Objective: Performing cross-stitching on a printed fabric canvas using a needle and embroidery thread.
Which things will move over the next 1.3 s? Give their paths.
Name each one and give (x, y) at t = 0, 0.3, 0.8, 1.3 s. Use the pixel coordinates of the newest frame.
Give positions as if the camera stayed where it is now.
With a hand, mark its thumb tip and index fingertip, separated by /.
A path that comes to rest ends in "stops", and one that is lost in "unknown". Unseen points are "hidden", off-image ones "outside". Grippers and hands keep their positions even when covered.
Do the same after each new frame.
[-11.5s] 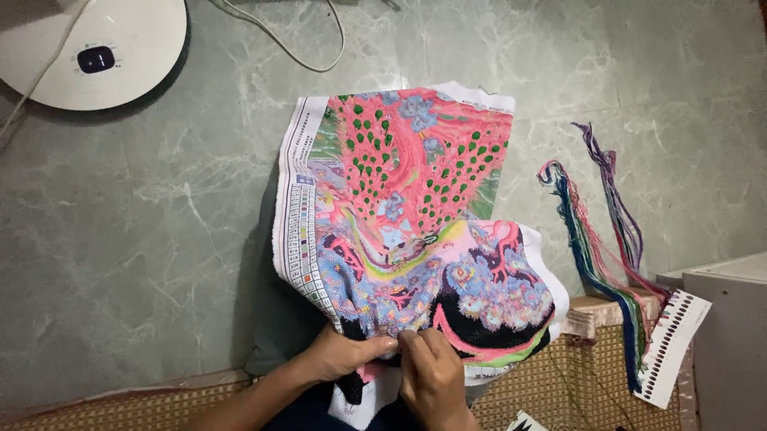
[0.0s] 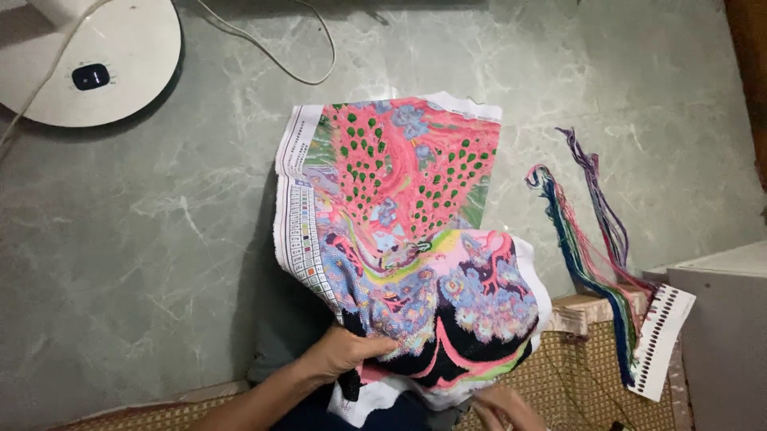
needle with embroidery thread: hidden (395, 336) (456, 320) (406, 340)
right hand: (465, 393)/(462, 378) (399, 340)/(401, 330) (485, 309)/(479, 310) (415, 355)/(410, 341)

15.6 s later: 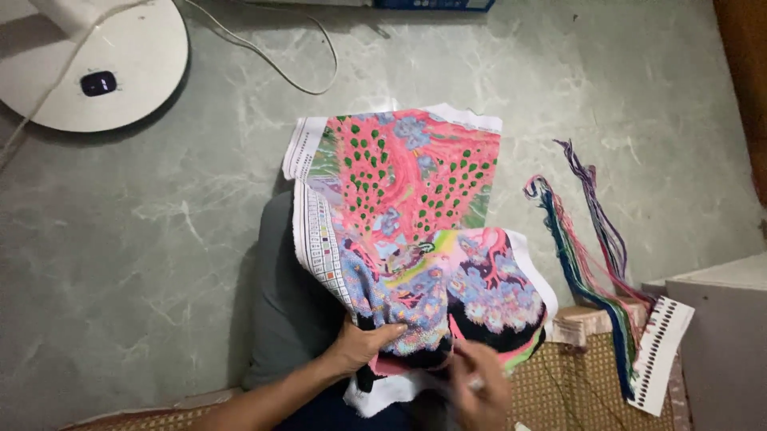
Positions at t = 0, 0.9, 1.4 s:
needle with embroidery thread: hidden (433, 308) (461, 301)
right hand: (459, 365)/(461, 348) (443, 309)/(440, 313) (478, 303)/(472, 297)

